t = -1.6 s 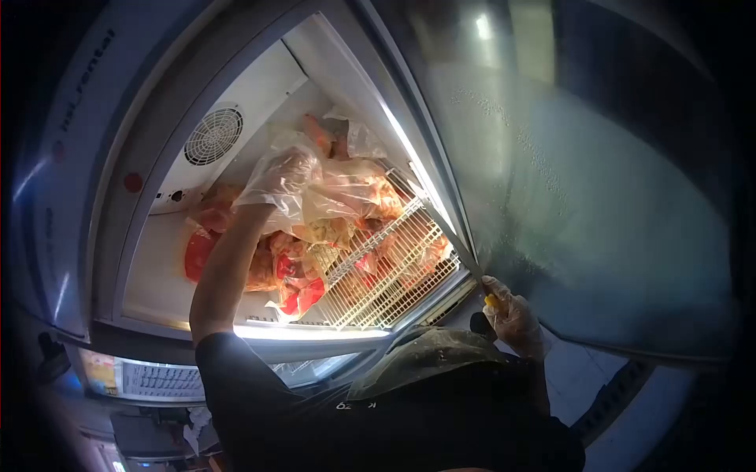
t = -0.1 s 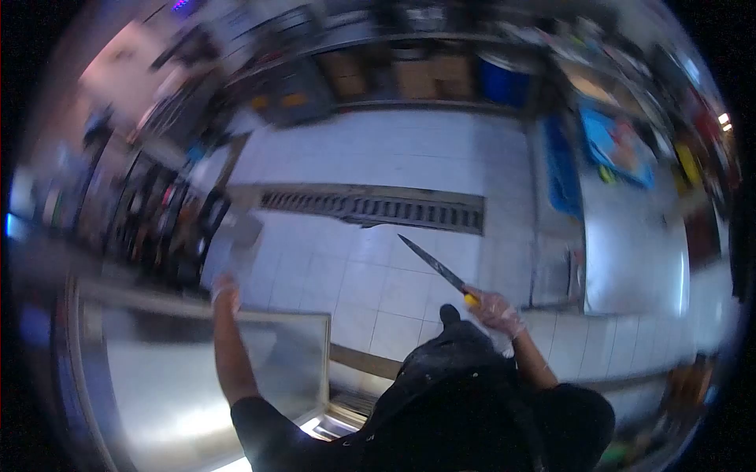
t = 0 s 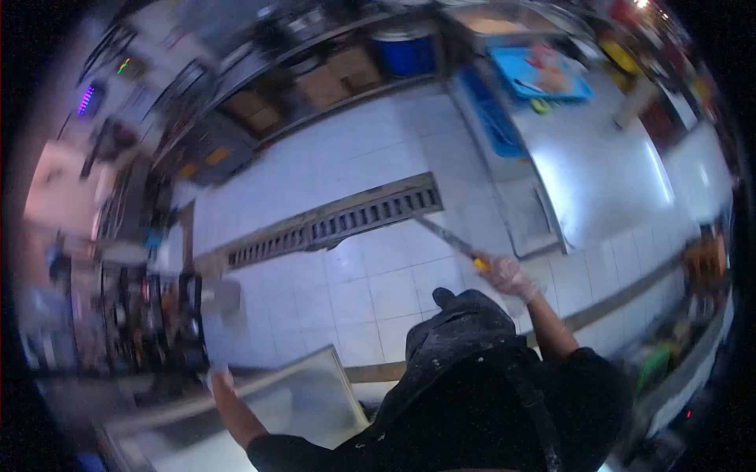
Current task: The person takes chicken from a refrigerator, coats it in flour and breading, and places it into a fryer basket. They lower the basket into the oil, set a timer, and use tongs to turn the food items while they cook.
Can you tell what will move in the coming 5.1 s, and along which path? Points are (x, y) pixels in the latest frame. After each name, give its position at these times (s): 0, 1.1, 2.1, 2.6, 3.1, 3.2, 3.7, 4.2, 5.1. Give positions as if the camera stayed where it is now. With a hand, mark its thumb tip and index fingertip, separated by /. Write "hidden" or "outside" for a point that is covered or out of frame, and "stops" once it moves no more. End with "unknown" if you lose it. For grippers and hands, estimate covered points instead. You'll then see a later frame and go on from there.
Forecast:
yellow-handled knife: (455, 243) (581, 168) (581, 168) (581, 168) (581, 168) (581, 168) hidden hidden hidden
chicken drumstick: hidden (344, 228) (487, 44) (483, 19) (478, 39) (478, 36) (483, 48) (482, 40) (473, 41)
glass refrigerator door: (242, 427) hidden (440, 362) (440, 362) hidden hidden hidden hidden hidden
left hand: (232, 335)/(228, 336) (346, 213)/(348, 222) (462, 28)/(471, 40) (380, 75)/(384, 86) (374, 97)/(376, 110) (379, 93)/(383, 103) (385, 80)/(389, 87) (380, 78)/(384, 83) (380, 87)/(384, 92)
right hand: (489, 271)/(490, 250) (490, 114)/(494, 113) (484, 35)/(478, 47) (479, 17)/(481, 24) (490, 33)/(495, 38) (481, 36)/(485, 38) (486, 47)/(489, 47) (483, 40)/(487, 41) (474, 41)/(478, 43)

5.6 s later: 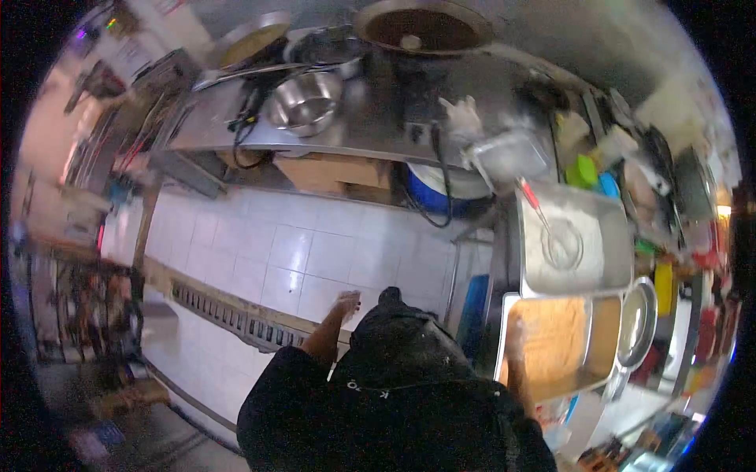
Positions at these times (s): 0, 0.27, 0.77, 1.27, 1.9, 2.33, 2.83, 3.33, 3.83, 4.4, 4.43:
chicken drumstick: hidden hidden hidden (509, 325) (519, 316) (513, 312) (518, 315) (542, 323) (527, 310) (519, 309) (519, 306)
left hand: (357, 291)/(362, 296) (358, 297)/(360, 306) (354, 297)/(357, 303) (361, 293)/(364, 299) (361, 289)/(363, 294) (368, 295)/(369, 299) (371, 293)/(371, 300) (366, 295)/(367, 300) (366, 288)/(368, 293) (373, 291)/(373, 296) (372, 289)/(373, 294)
right hand: (518, 308)/(525, 304) (536, 318)/(543, 319) (538, 325)/(542, 326) (505, 328)/(510, 324) (519, 321)/(523, 323) (517, 319)/(524, 315) (519, 324)/(523, 320) (546, 324)/(551, 320) (557, 326)/(555, 336) (519, 311)/(526, 307) (521, 310)/(527, 305)

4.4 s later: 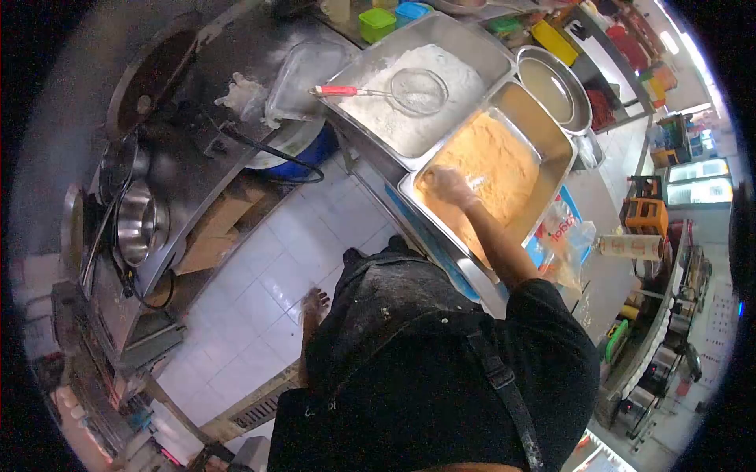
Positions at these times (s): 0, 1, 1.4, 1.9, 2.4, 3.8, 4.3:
chicken drumstick: (430, 178) (454, 165) (464, 168) (465, 157) (475, 159) (492, 152) (490, 159)
left hand: (317, 286)/(323, 288) (316, 289)/(322, 290) (317, 289)/(322, 290) (315, 286)/(321, 289) (315, 294)/(320, 296) (310, 240)/(316, 244) (320, 237)/(327, 242)
right hand: (434, 180)/(435, 171) (455, 172)/(460, 164) (466, 170)/(464, 171) (466, 165)/(465, 166) (476, 159)/(477, 158) (494, 158)/(491, 160) (512, 154)/(505, 156)

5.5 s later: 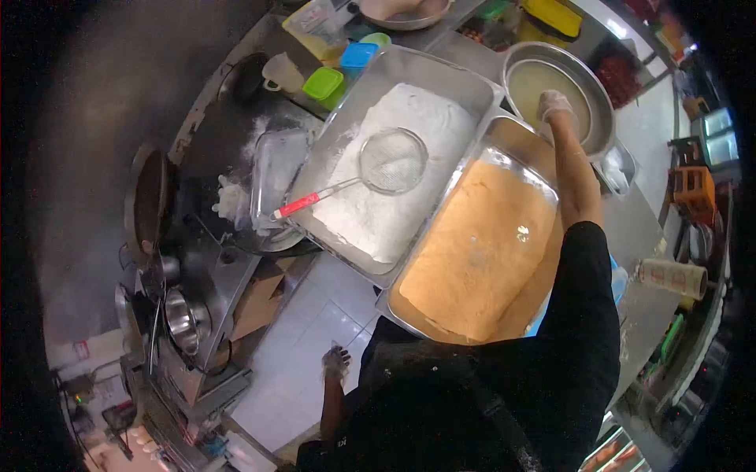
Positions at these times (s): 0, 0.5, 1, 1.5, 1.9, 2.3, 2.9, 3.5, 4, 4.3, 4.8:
chicken drumstick: (548, 103) (538, 94) (527, 213) (437, 257) (433, 256) (447, 261) (473, 249) (451, 266) (462, 250) (467, 251) (472, 239)
left hand: (337, 344)/(345, 347) (337, 338)/(344, 338) (336, 326)/(344, 327) (343, 332)/(353, 334) (349, 330)/(357, 331) (347, 333)/(356, 332) (344, 325)/(356, 325) (349, 333)/(359, 332) (347, 332)/(355, 331) (352, 336)/(357, 336) (344, 327)/(350, 325)
right hand: (547, 106)/(550, 102) (552, 90)/(556, 89) (546, 203)/(547, 201) (462, 295)/(470, 290) (429, 261)/(442, 260) (493, 242)/(499, 237) (453, 266)/(459, 260) (441, 282)/(449, 278) (462, 259)/(464, 248) (465, 257)/(465, 252) (476, 237)/(481, 225)

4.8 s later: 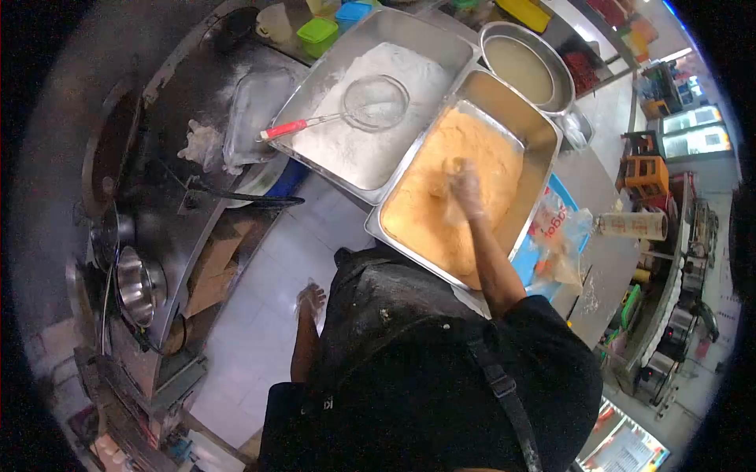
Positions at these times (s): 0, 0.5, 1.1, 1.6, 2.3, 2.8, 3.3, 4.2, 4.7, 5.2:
chicken drumstick: (452, 172) (433, 170) (479, 164) (471, 151) (433, 172) (421, 179) (449, 170) (442, 162) (454, 151) (468, 151)
left hand: (312, 282)/(318, 281) (319, 279)/(326, 282) (316, 287)/(324, 289) (308, 282)/(317, 283) (313, 291)/(321, 291) (320, 285)/(326, 285) (321, 293)/(326, 295) (324, 292)/(328, 294) (317, 283)/(323, 284) (321, 293)/(326, 293)
right hand: (457, 168)/(462, 157) (442, 181)/(450, 181) (480, 168)/(485, 159) (474, 155)/(475, 150) (459, 153)/(464, 147) (420, 182)/(426, 176) (441, 183)/(438, 167) (442, 156)/(448, 146) (456, 151)/(455, 143) (470, 155)/(476, 144)

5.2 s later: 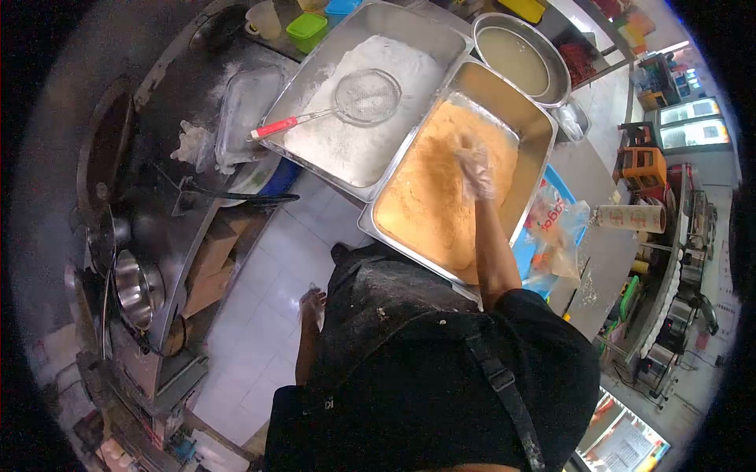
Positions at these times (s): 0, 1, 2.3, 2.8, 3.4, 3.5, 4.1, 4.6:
chicken drumstick: (462, 144) (472, 146) (530, 76) (515, 66) (531, 65) (527, 75) (409, 207) (409, 209)
right hand: (463, 149)/(470, 137) (471, 142)/(471, 137) (534, 74)/(536, 85) (509, 65)/(519, 64) (538, 60)/(546, 64) (538, 70)/(545, 74) (422, 225)/(428, 225) (406, 214)/(408, 199)

